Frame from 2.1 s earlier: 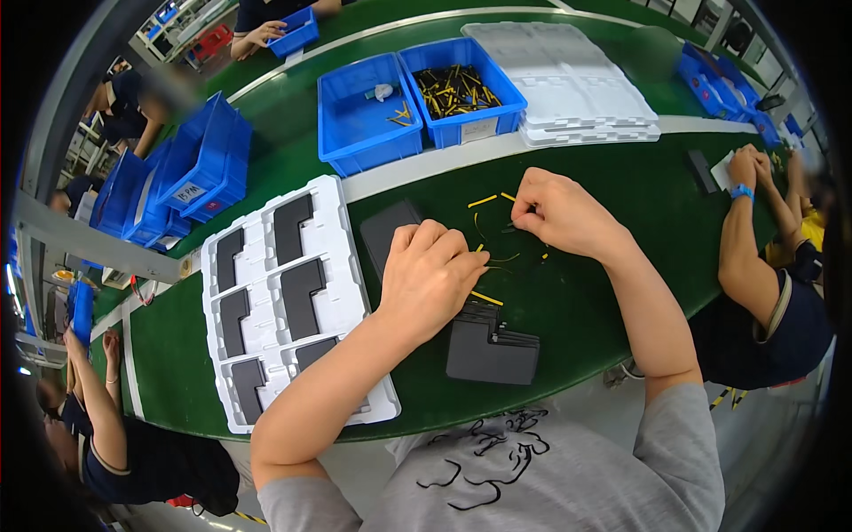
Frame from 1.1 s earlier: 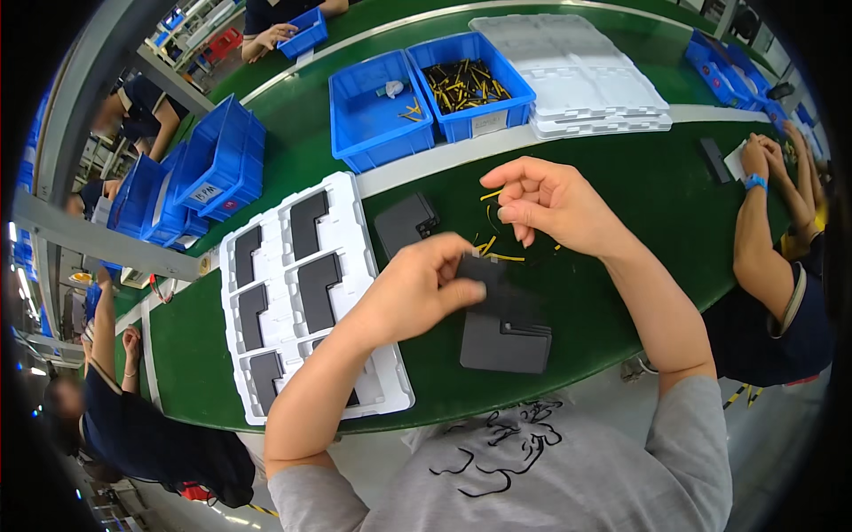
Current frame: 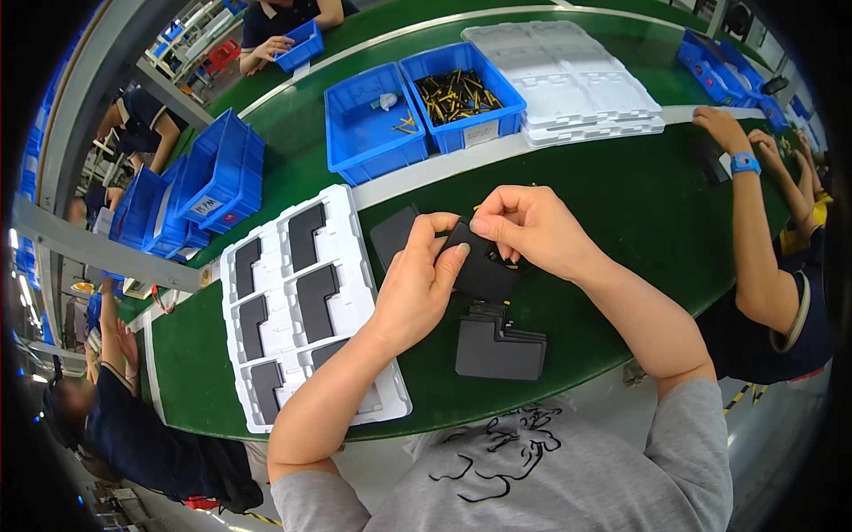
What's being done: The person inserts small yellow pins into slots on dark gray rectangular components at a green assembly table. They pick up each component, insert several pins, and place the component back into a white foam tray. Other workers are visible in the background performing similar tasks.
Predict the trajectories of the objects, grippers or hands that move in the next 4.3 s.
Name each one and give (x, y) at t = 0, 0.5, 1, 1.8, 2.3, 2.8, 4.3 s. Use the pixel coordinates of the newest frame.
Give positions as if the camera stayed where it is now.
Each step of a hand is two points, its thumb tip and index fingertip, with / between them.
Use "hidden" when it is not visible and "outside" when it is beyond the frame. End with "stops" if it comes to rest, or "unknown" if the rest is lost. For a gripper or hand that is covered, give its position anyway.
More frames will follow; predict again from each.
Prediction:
dark gray L-shaped component: (479, 266) (470, 266) (468, 272) (387, 232) stops
dark gray L-shaped component: (497, 351) (497, 351) (497, 351) (499, 351) (470, 263) (479, 261) (453, 282)
thin black and yellow strip: hidden hidden hidden (504, 197) (483, 207) (464, 220) (487, 218)
left hand: (461, 246)/(455, 229) (447, 239)/(447, 205) (440, 237)/(447, 213) (468, 376)/(481, 305) (455, 254)/(453, 239) (458, 245)/(451, 234) (465, 237)/(471, 210)
right hand: (474, 224)/(478, 230) (480, 222)/(466, 222) (483, 229)/(471, 219) (515, 195)/(502, 186) (493, 207)/(483, 198) (477, 224)/(472, 221) (501, 230)/(495, 225)

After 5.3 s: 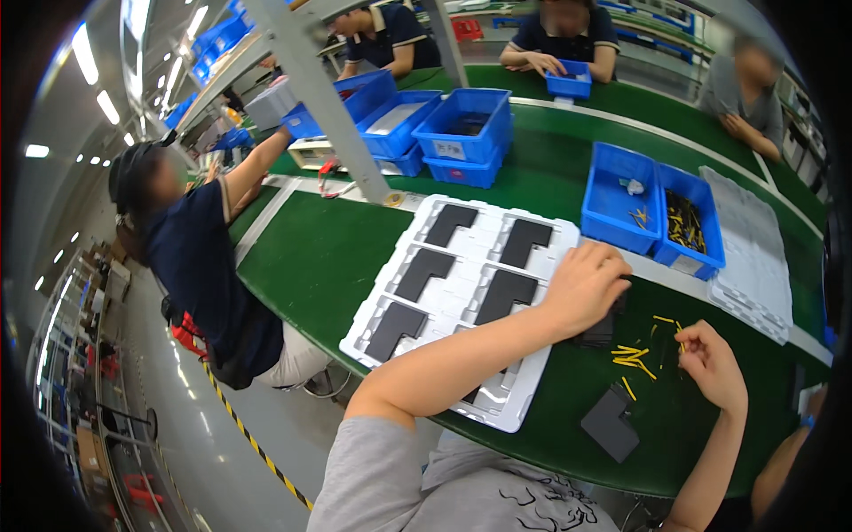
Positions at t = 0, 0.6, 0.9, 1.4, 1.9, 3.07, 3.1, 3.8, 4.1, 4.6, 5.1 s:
dark gray L-shaped component: (602, 323) (602, 289) stops
dark gray L-shaped component: (610, 426) (610, 426) (610, 426) (610, 426) (616, 434) (642, 354) (642, 355) (650, 363) (646, 363) (647, 363) (646, 350)
thin black and yellow strip: (682, 343) (660, 356) (659, 357) (697, 329) (681, 334) (648, 326) (648, 327) (665, 331) (667, 325) (671, 326) (660, 317)
left hand: (621, 287)/(624, 274) (646, 353)/(648, 342) (646, 353)/(643, 350) (634, 382)/(635, 354) (588, 435)/(614, 392) (633, 344)/(628, 328) (633, 345)/(628, 329) (647, 349)/(646, 328) (649, 347)/(655, 318) (649, 346)/(663, 312) (637, 336)/(641, 312)
right hand: (686, 357)/(683, 346) (665, 361)/(670, 352) (665, 359)/(670, 352) (697, 327)/(695, 319) (687, 328)/(683, 320) (654, 335)/(652, 331) (654, 335)/(652, 331) (668, 339)/(667, 337) (670, 332)/(670, 334) (677, 326)/(673, 335) (670, 327)/(657, 327)

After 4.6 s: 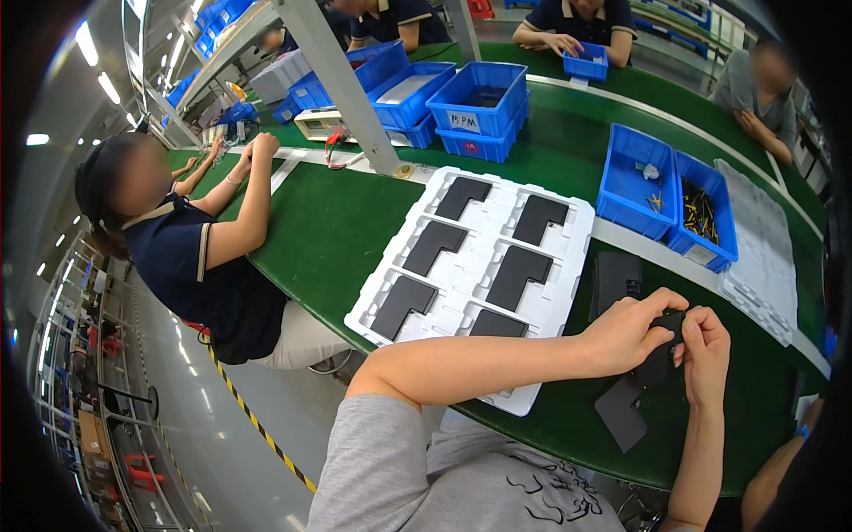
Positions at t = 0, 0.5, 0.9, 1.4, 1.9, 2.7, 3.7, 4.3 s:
dark gray L-shaped component: (659, 351) (656, 338) (650, 340) (650, 343) (649, 345) (641, 341) (619, 273) (619, 273)
left hand: (661, 334)/(676, 300) (649, 323)/(654, 299) (645, 328)/(655, 288) (648, 333)/(662, 304) (647, 337)/(660, 308) (646, 304)/(656, 283) (647, 348)/(657, 339) (651, 339)/(654, 333)
right hand: (689, 316)/(684, 324) (683, 316)/(669, 315) (674, 316)/(667, 326) (670, 319)/(667, 330) (674, 318)/(671, 333) (690, 315)/(682, 310) (675, 348)/(683, 340) (665, 348)/(673, 341)

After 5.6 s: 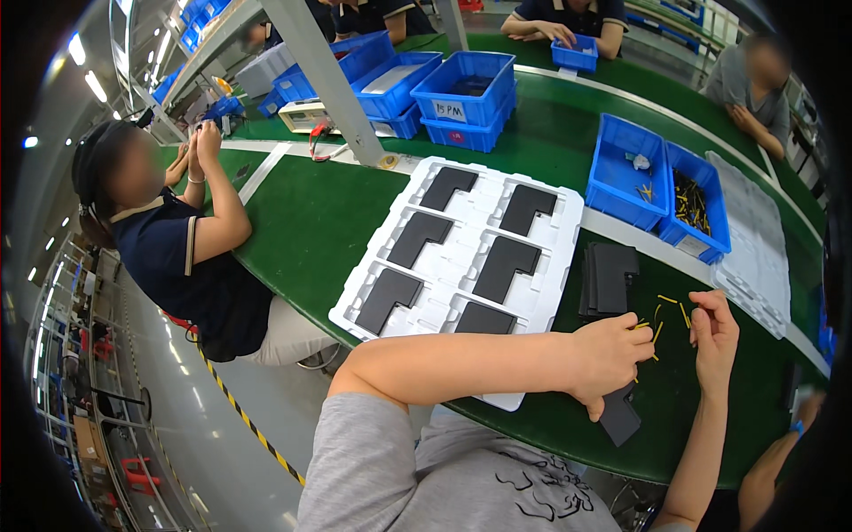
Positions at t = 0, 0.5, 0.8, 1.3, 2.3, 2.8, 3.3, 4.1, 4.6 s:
dark gray L-shaped component: (618, 414) (655, 378) (666, 340) (664, 341) (667, 338) (666, 340) (628, 278) (644, 269) (644, 269)
thin black and yellow strip: (694, 314) (684, 302) (665, 306) (661, 305) (662, 306) (660, 309) hidden hidden hidden
thin black and yellow strip: hidden hidden hidden hidden hidden hidden (694, 326) (648, 328) (671, 308)
left hand: (588, 415)/(618, 367) (641, 367)/(655, 353) (647, 321)/(640, 310) (644, 321)/(637, 310) (642, 320)/(652, 288) (643, 307)/(652, 284) (613, 239)/(613, 221) (628, 324)/(636, 319) (627, 321)/(633, 314)
right hand: (695, 311)/(691, 300) (684, 313)/(684, 296) (670, 315)/(667, 308) (662, 315)/(662, 309) (667, 311)/(660, 323) (664, 324)/(658, 314) (694, 327)/(694, 320) (661, 331)/(659, 326) (681, 311)/(673, 307)

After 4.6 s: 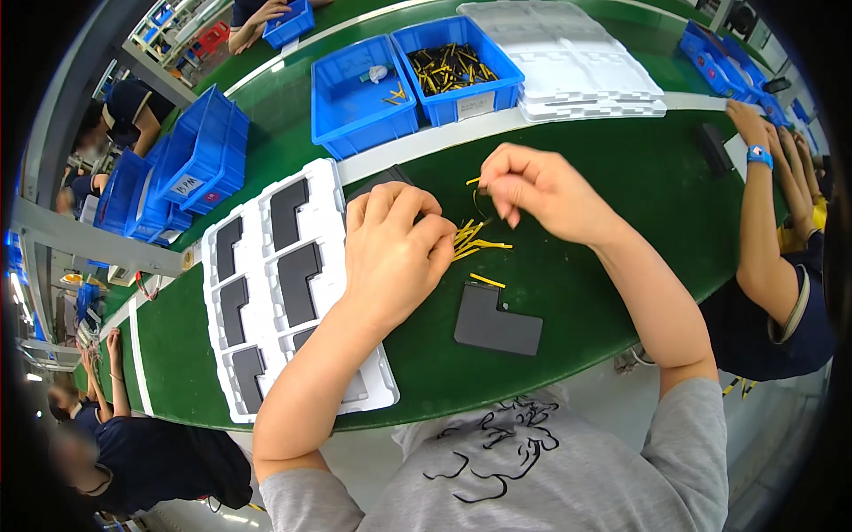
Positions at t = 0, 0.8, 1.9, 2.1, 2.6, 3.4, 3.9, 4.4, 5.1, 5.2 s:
dark gray L-shaped component: (495, 325) (504, 329) (472, 250) (472, 251) (472, 254) (466, 261) (373, 218) (397, 219) stops
stack of dark gray components: (714, 149) (714, 149) (714, 149) (714, 149) (714, 149) (714, 149) (714, 149) (712, 138) (634, 209) (587, 266)
thin black and yellow strip: (481, 190) (493, 175) (461, 204) (461, 205) (463, 209) (464, 206) hidden hidden hidden hidden
left hand: (445, 238)/(443, 228) (473, 328)/(490, 273) (453, 230)/(443, 225) (456, 230)/(445, 225) (453, 235)/(447, 217) (436, 220)/(443, 191) (358, 179)/(358, 155) (384, 190)/(371, 164) (403, 256)/(390, 155) (406, 255)/(395, 153)
right hand: (493, 185)/(483, 188) (495, 182)/(485, 173) (475, 211)/(470, 204) (475, 211)/(470, 204) (471, 211)/(474, 215) (483, 218)/(469, 210) (537, 143)/(521, 134) (689, 140)/(721, 123) (637, 250)/(649, 169) (600, 302)/(603, 211)

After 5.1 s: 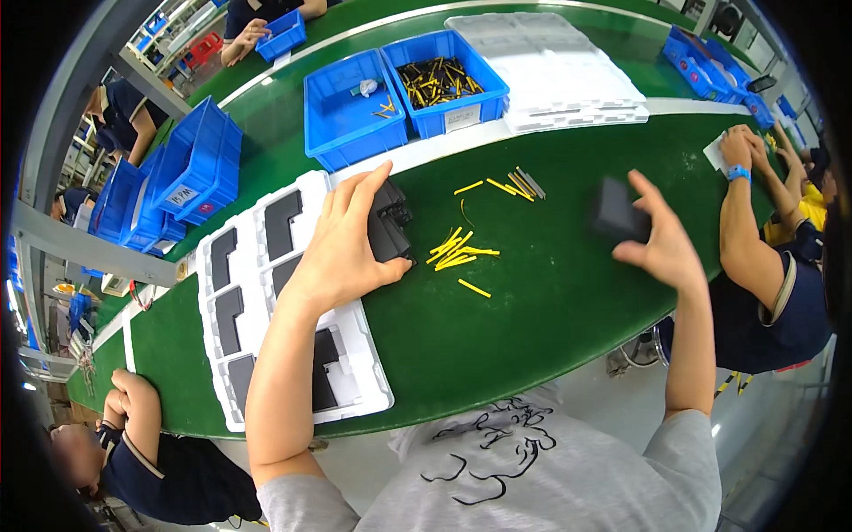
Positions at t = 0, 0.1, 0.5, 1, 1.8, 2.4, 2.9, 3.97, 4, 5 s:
stack of dark gray components: (620, 213) (576, 269) (491, 338) stops
dark gray L-shaped component: hidden hidden (489, 332) (489, 332) (489, 332) (503, 331) (490, 316) (460, 244) (459, 243) (450, 248)
thin black and yellow strip: hidden hidden hidden (504, 180) (465, 236) (519, 182) (493, 194) (450, 205) (449, 204) (444, 200)
left hand: (397, 263)/(384, 164) (399, 261)/(389, 162) (416, 241)/(414, 191) (418, 238)/(426, 228) (439, 249)/(445, 243) (480, 343)/(464, 286) (486, 300)/(479, 262) (449, 245)/(431, 222) (450, 244)/(433, 218) (431, 223)/(421, 186)
right hand: (625, 253)/(634, 174) (589, 304)/(590, 216) (526, 283)/(510, 228) (513, 186)/(510, 179) (483, 239)/(481, 229) (517, 174)/(505, 153) (495, 194)/(486, 181) (461, 210)/(460, 209) (460, 210)/(461, 212) (464, 223)/(451, 212)

